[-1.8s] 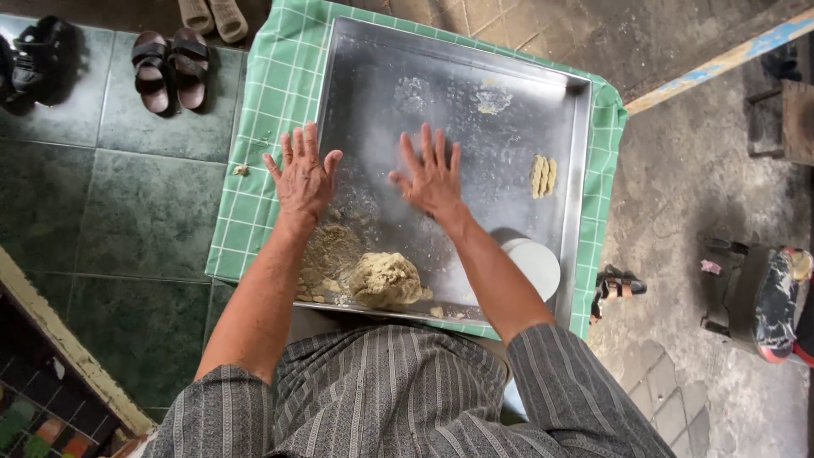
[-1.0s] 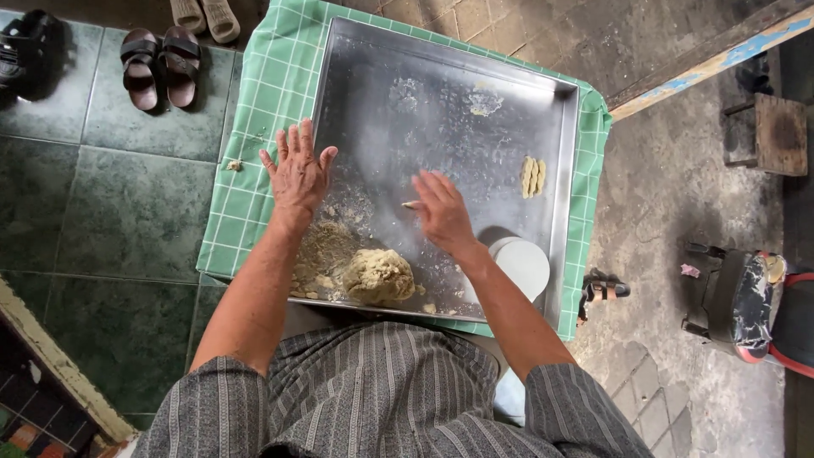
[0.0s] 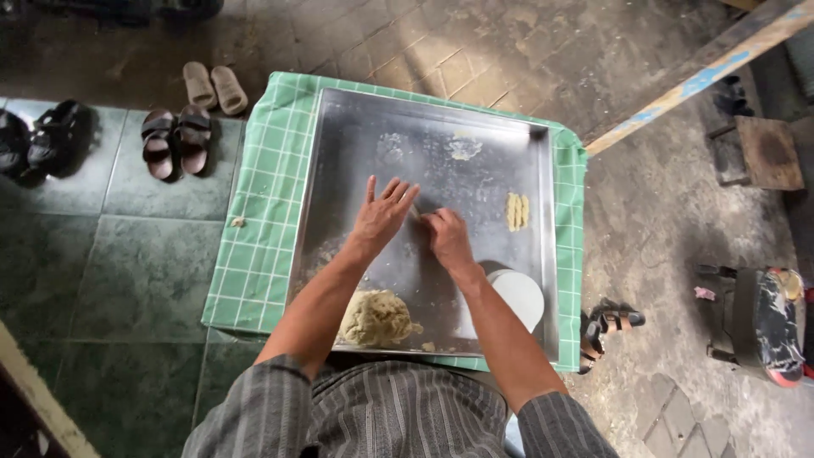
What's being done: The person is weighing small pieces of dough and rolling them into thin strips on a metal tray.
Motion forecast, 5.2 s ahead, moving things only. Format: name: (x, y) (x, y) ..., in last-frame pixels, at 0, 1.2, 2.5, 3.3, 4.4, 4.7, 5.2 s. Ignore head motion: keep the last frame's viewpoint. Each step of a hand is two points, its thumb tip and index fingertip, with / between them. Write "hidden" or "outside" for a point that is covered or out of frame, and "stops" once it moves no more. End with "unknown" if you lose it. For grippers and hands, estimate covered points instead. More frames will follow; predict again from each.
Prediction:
thin dough strip: (416, 214) (407, 248) (406, 233) (403, 242) (408, 239) (407, 226) (404, 240)
left hand: (399, 216)/(411, 193) (398, 257)/(405, 234) (397, 256)/(397, 225) (380, 273)/(386, 244) (381, 238)/(384, 233) (402, 240)/(403, 215) (376, 269)/(388, 245)
right hand: (426, 220)/(422, 220) (414, 262)/(420, 231) (399, 260)/(418, 227) (406, 280)/(422, 247) (429, 241)/(432, 240) (410, 244)/(417, 215) (407, 281)/(419, 249)

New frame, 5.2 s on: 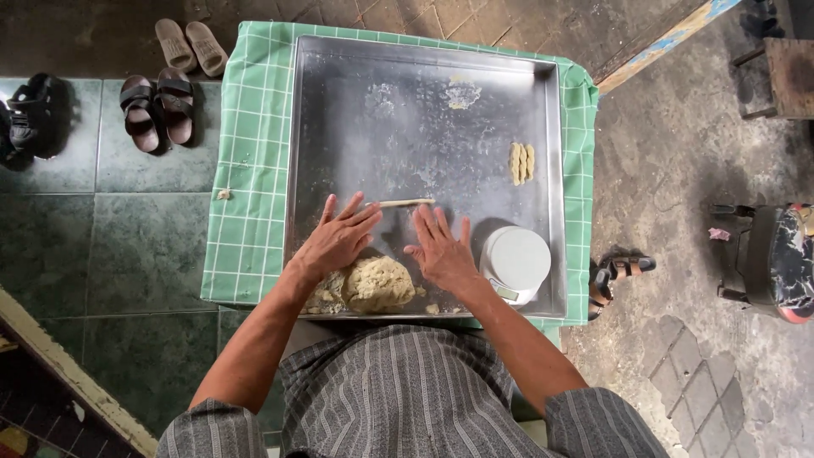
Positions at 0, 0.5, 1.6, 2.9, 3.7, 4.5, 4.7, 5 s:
thin dough strip: (399, 204) (402, 213) (407, 201) (406, 213) (404, 211) (405, 217) stops
left hand: (373, 236)/(383, 210) (372, 241)/(381, 216) (390, 233)/(401, 200) (373, 234)/(390, 218) (403, 207)/(405, 204) (410, 208)/(410, 202) (411, 209)/(412, 206) (409, 214)/(410, 211)
right hand: (404, 247)/(416, 212) (400, 257)/(409, 220) (404, 231)/(413, 198) (416, 247)/(416, 223) (409, 202)/(410, 206) (405, 205)/(405, 203) (413, 208)/(413, 196) (413, 214)/(417, 193)

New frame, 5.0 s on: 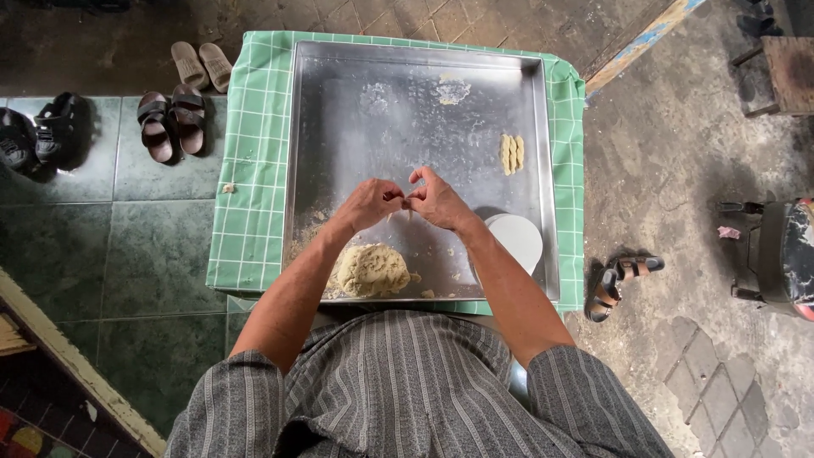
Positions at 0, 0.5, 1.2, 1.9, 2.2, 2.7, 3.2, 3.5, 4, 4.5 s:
thin dough strip: (404, 207) (397, 183) (393, 188) (399, 199) (398, 203) (397, 206) (395, 199) (397, 200) (392, 207) (392, 206)
left hand: (404, 204)/(405, 203) (383, 190)/(386, 180) (387, 190)/(386, 181) (390, 202)/(390, 193) (388, 203)/(388, 197) (387, 213)/(388, 206) (386, 204)/(388, 199) (382, 207)/(386, 204) (383, 206)/(386, 208) (382, 210)/(384, 212)
right hand: (407, 205)/(411, 185) (413, 174)/(409, 171) (399, 193)/(404, 184) (404, 203)/(407, 195) (406, 201)/(406, 198) (407, 197)/(411, 204) (404, 202)/(406, 200) (407, 196)/(406, 203) (403, 203)/(401, 198) (402, 212)/(401, 209)

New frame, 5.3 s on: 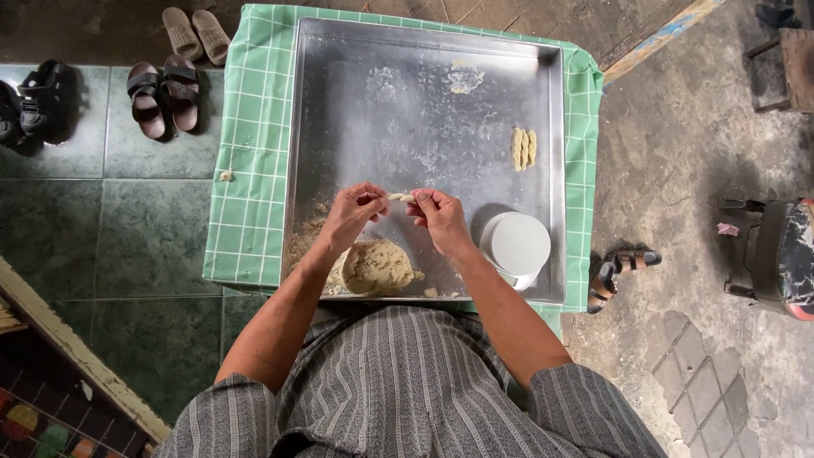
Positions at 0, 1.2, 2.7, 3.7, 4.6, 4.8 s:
thin dough strip: (399, 197) (398, 202) (400, 199) (405, 199) (460, 171) (488, 158)
left hand: (387, 203)/(387, 197) (383, 207)/(383, 204) (383, 204)/(388, 198) (393, 205)/(393, 201) (444, 157)/(451, 159) (479, 144)/(480, 148)
right hand: (418, 191)/(411, 194) (409, 203)/(407, 205) (414, 201)/(411, 199) (412, 201)/(412, 198) (474, 186)/(473, 182) (501, 173)/(499, 174)

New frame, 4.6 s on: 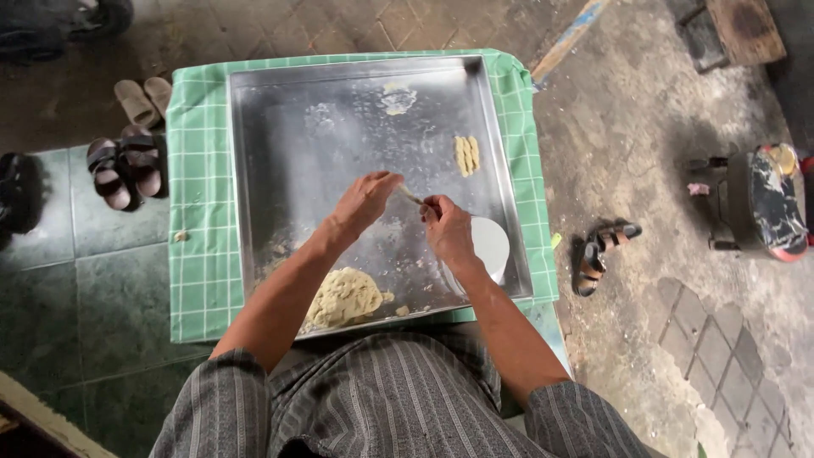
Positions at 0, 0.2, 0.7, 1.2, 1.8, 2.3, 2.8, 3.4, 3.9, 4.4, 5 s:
thin dough strip: (412, 196) (438, 179) (456, 172) (457, 170) stops
left hand: (392, 187)/(400, 187) (423, 168)/(425, 172) (449, 156)/(448, 158) (446, 160)/(445, 158) (437, 161)/(453, 146) (436, 162)/(453, 146) (436, 159)/(452, 146) (429, 166)/(448, 146) (409, 195)/(424, 177) (435, 165)/(450, 154) (432, 164)/(446, 153)
right hand: (425, 209)/(424, 205) (450, 192)/(450, 193) (463, 182)/(463, 188) (463, 190)/(462, 188) (457, 204)/(461, 181) (455, 196)/(458, 177) (460, 197)/(464, 182) (472, 195)/(469, 185) (473, 206)/(470, 202) (464, 195)/(462, 178) (473, 213)/(461, 185)

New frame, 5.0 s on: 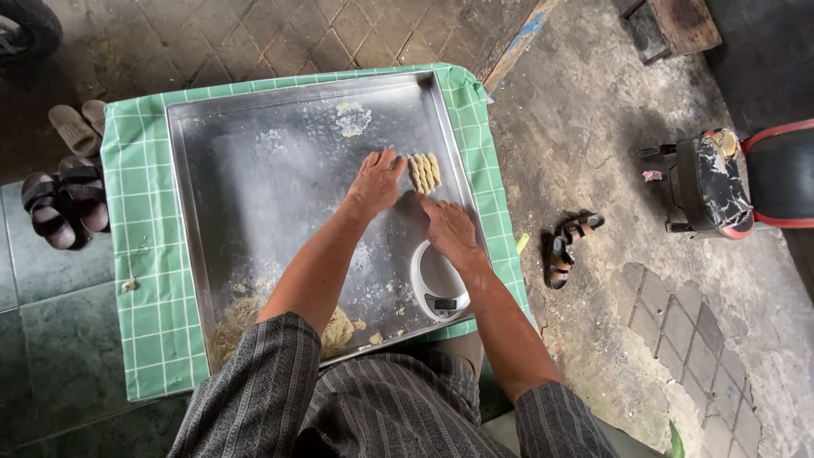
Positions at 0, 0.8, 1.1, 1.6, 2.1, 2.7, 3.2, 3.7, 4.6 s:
small dough piece: hidden hidden hidden hidden hidden (341, 316) (447, 259) (446, 266) (387, 290)
left hand: (391, 179)/(403, 165) (354, 237)/(367, 219) (324, 296)/(331, 285) (324, 333)/(326, 307) (320, 331)/(325, 307) (329, 335)/(323, 312) (333, 337)/(324, 311) (307, 311)/(304, 293) (362, 297)/(365, 282)
right hand: (436, 224)/(422, 197) (408, 260)/(407, 261) (403, 280)/(402, 281) (338, 321)/(333, 319) (336, 312)/(330, 315) (344, 324)/(342, 321) (453, 259)/(454, 254) (449, 274)/(460, 261) (383, 301)/(384, 296)

